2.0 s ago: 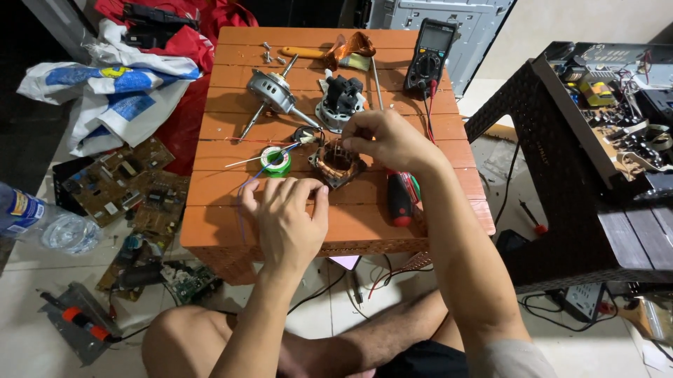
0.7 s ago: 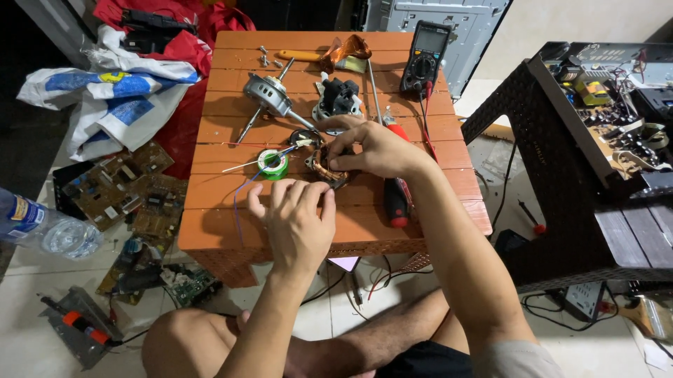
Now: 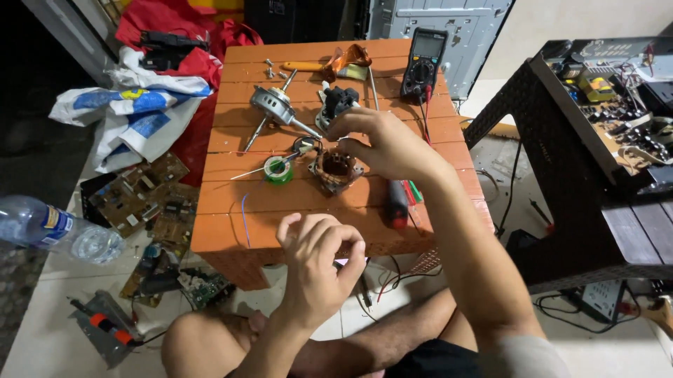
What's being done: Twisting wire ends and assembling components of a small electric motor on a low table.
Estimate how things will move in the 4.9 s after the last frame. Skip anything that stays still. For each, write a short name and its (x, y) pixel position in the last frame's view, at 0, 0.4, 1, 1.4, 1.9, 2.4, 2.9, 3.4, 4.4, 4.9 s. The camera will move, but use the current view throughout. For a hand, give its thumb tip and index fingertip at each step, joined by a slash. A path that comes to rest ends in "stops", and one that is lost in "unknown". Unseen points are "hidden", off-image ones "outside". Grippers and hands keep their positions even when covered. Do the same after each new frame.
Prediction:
left hand: (361, 246)/(358, 244) (366, 255)/(361, 253) (341, 179)/(344, 178) (342, 183)/(342, 175) (341, 183)/(335, 180) (338, 178)/(335, 179) (338, 179)/(343, 175) (340, 178)/(340, 166) (342, 177)/(336, 158) (343, 179)/(340, 157)
right hand: (346, 148)/(331, 140) (352, 236)/(343, 216) (359, 141)/(340, 140) (338, 109)/(327, 119) (340, 109)/(329, 115) (348, 106)/(333, 101) (353, 104)/(339, 96) (356, 102)/(359, 87) (348, 123)/(344, 114) (345, 154)/(343, 142)

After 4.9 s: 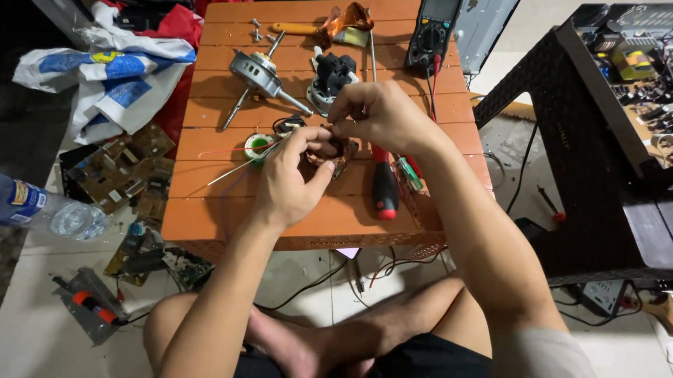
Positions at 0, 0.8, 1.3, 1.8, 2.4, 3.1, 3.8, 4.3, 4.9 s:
left hand: (333, 165)/(330, 139) (325, 144)/(328, 148) (329, 151)/(330, 151) (322, 150)/(326, 146) (322, 148)/(324, 144) (321, 147)/(323, 144) (322, 147)/(322, 139) (350, 187)/(340, 180) (344, 177)/(346, 172)
right hand: (336, 136)/(333, 122) (327, 133)/(327, 124) (327, 125)/(328, 118) (331, 130)/(329, 122) (331, 138)/(328, 130) (330, 139)/(326, 130) (332, 150)/(331, 144) (332, 154)/(330, 149) (332, 156)/(334, 153)

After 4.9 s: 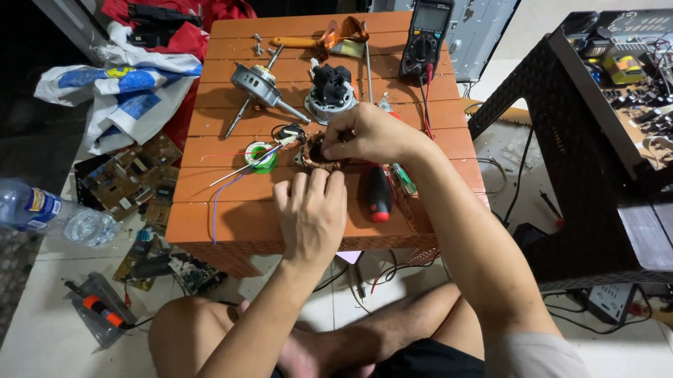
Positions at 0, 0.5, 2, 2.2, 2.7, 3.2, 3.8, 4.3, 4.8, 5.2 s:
left hand: (340, 179)/(342, 174) (325, 192)/(322, 192) (326, 221)/(321, 220) (327, 212)/(328, 212) (329, 166)/(338, 157) (329, 171)/(325, 171) (331, 167)/(335, 160) (328, 172)/(324, 167) (337, 169)/(335, 166) (334, 168)/(337, 162)
right hand: (328, 159)/(330, 156) (326, 158)/(325, 151) (339, 219)/(321, 206) (334, 213)/(314, 200) (326, 208)/(309, 195) (331, 161)/(312, 165) (344, 162)/(330, 162) (334, 109)/(322, 116) (335, 112)/(325, 117) (355, 110)/(348, 113)

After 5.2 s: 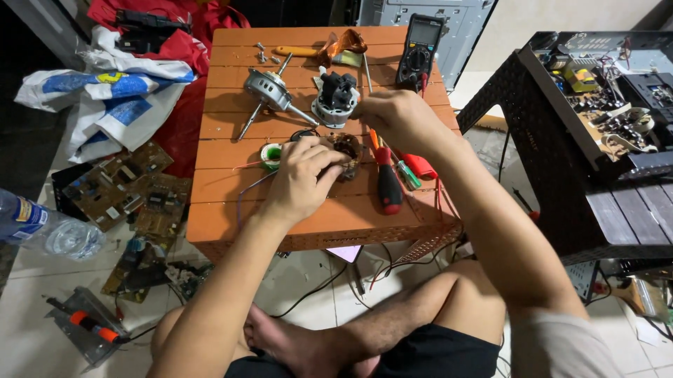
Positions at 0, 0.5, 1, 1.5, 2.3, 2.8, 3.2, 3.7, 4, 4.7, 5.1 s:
right hand: (363, 114)/(356, 117) (396, 144)/(391, 151) (415, 113)/(416, 114) (378, 136)/(375, 137) (349, 139)/(346, 137) (353, 139)/(353, 138) (348, 138)/(350, 140) (351, 144)/(355, 139) (354, 145)/(360, 142) (353, 144)/(358, 142) (350, 152)/(351, 150)

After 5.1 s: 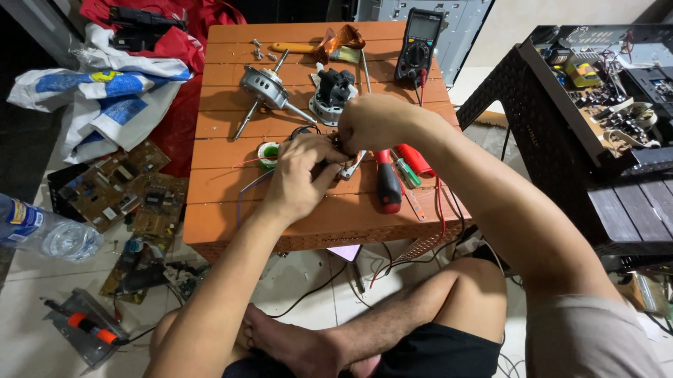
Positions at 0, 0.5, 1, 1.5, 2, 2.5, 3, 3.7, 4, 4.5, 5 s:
right hand: (348, 151)/(349, 149) (349, 158)/(347, 153) (345, 154)/(343, 146) (352, 152)/(351, 149) (356, 154)/(353, 154) (366, 178)/(371, 168) (358, 174)/(363, 171) (360, 211)/(359, 209) (349, 207)/(345, 201) (349, 159)/(338, 149) (355, 171)/(352, 163)

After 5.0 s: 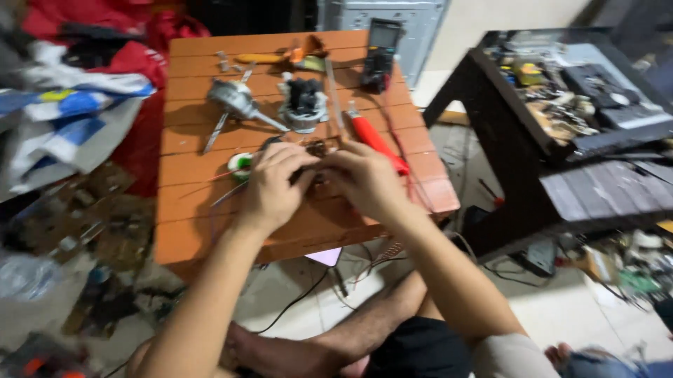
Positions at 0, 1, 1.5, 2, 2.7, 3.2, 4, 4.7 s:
left hand: (315, 171)/(317, 162) (302, 155)/(309, 148) (300, 160)/(302, 152) (298, 168)/(303, 156) (299, 167)/(303, 156) (300, 166)/(305, 155) (307, 167)/(306, 156) (321, 166)/(320, 157)
right hand: (325, 175)/(321, 167) (311, 164)/(310, 159) (311, 162)/(312, 155) (329, 172)/(335, 167) (323, 169)/(332, 165) (321, 167)/(331, 165) (313, 165)/(321, 163) (333, 166)/(333, 158)

